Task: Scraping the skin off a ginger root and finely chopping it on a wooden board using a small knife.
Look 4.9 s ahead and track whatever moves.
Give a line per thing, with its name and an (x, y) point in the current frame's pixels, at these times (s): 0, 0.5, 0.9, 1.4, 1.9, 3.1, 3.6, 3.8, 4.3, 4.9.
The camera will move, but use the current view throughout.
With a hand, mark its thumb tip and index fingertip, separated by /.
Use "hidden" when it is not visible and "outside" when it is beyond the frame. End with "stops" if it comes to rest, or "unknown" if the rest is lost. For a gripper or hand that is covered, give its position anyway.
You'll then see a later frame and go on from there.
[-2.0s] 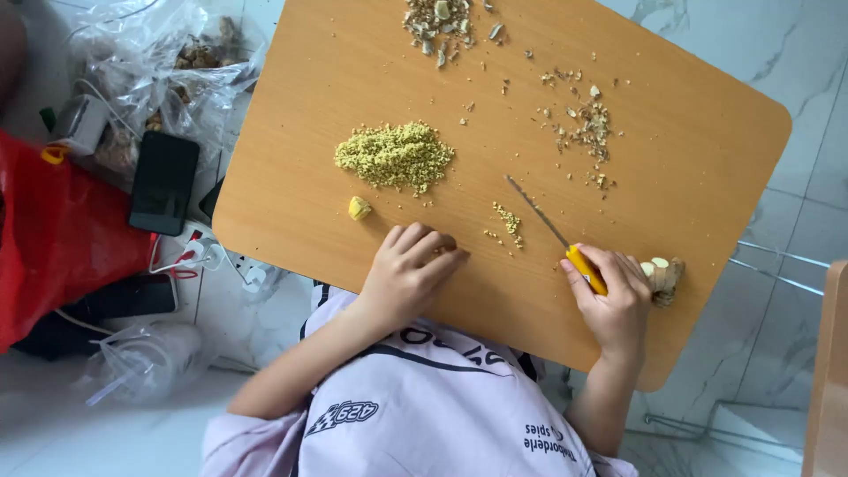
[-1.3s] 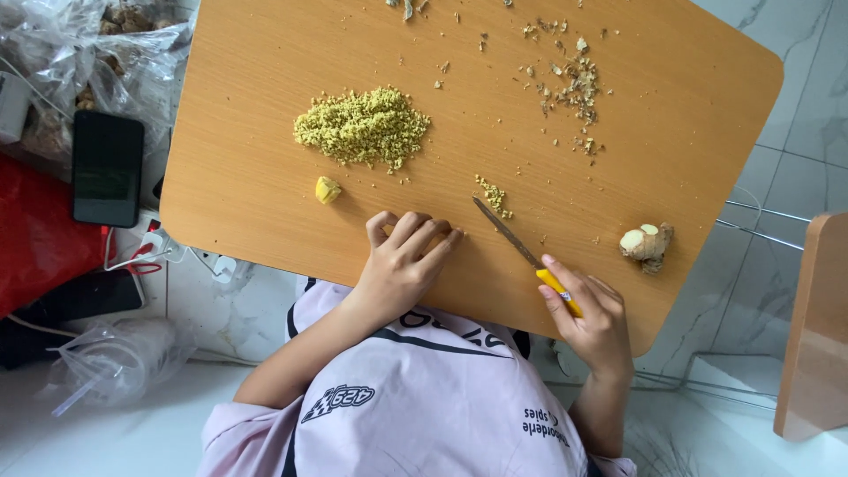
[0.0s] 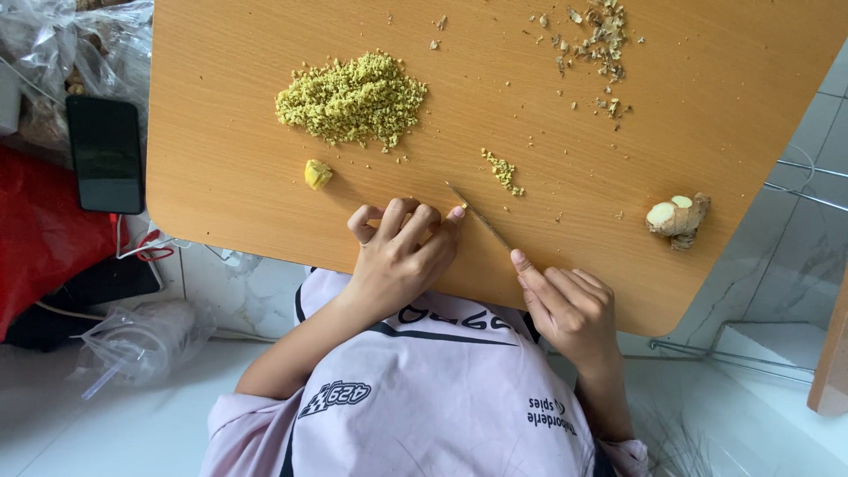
left hand: (450, 223)/(450, 230) (453, 223)/(452, 226) (451, 226)/(455, 222) (451, 221)/(461, 212) (449, 222)/(459, 213) (451, 223)/(464, 213) (444, 230)/(462, 213) (446, 231)/(462, 213) (445, 230)/(459, 215) (448, 232)/(469, 208)

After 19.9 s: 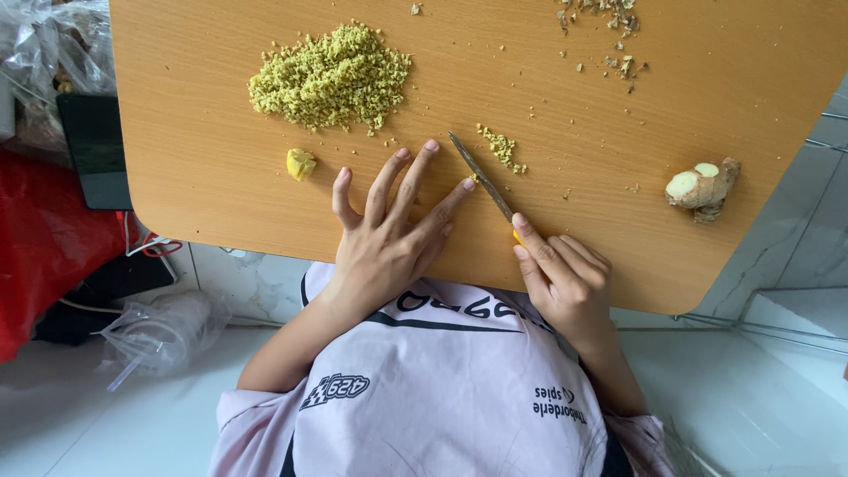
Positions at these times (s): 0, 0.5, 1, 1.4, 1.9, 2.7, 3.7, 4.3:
small yellow-handled knife: (504, 207) (513, 211) (506, 208) (507, 207) (528, 215) (529, 207) (527, 220) (548, 213)
left hand: (451, 218)/(468, 175) (450, 218)/(469, 174) (451, 218)/(470, 173) (453, 218)/(473, 174) (472, 197)/(492, 189) (403, 183)/(423, 175) (468, 226)/(488, 200) (467, 198)/(469, 200)
right hand: (523, 242)/(519, 216) (524, 244)/(528, 216) (526, 241)/(521, 217) (526, 245)/(522, 215) (545, 250)/(537, 219) (548, 244)/(541, 213) (541, 254)/(539, 225) (561, 254)/(564, 225)

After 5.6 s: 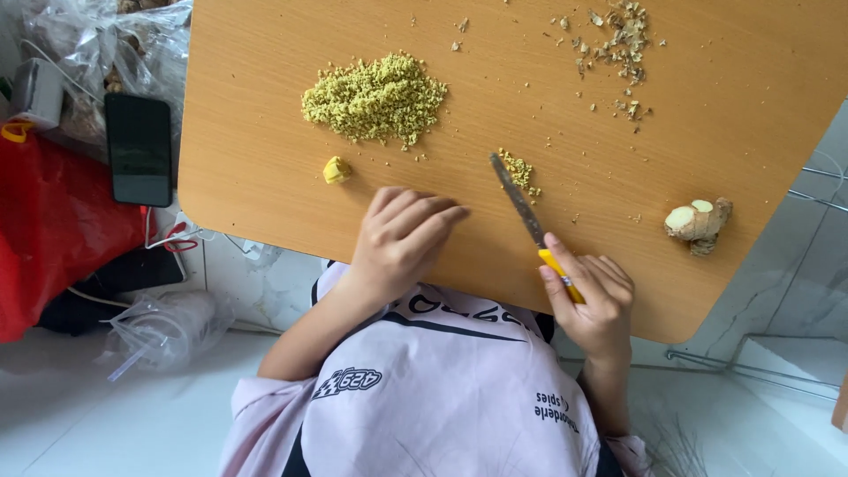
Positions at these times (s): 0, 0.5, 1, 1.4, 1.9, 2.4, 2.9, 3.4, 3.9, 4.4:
small yellow-handled knife: (534, 228) (549, 226) (552, 224) (561, 222) (549, 227) (488, 238) (473, 236) (466, 237) (458, 225) (494, 233)
small peeled ginger slice: (431, 203) (431, 203) hidden hidden hidden (429, 196) (421, 193) (417, 194) (415, 188) (427, 188)
left hand: (452, 209)/(469, 213) (409, 185)/(422, 192) (422, 194)/(422, 208) (509, 186)/(507, 196) (440, 188)/(455, 186) (412, 220)/(411, 223) (411, 219)/(421, 209) (407, 218)/(415, 213) (410, 208)/(414, 208) (418, 205)/(424, 199)
right hand: (549, 264)/(549, 237) (562, 261)/(563, 235) (562, 259)/(566, 233) (568, 257)/(576, 230) (560, 264)/(563, 235) (512, 271)/(501, 244) (496, 269)/(485, 247) (495, 274)/(477, 256) (484, 260)/(465, 237) (519, 269)/(508, 247)

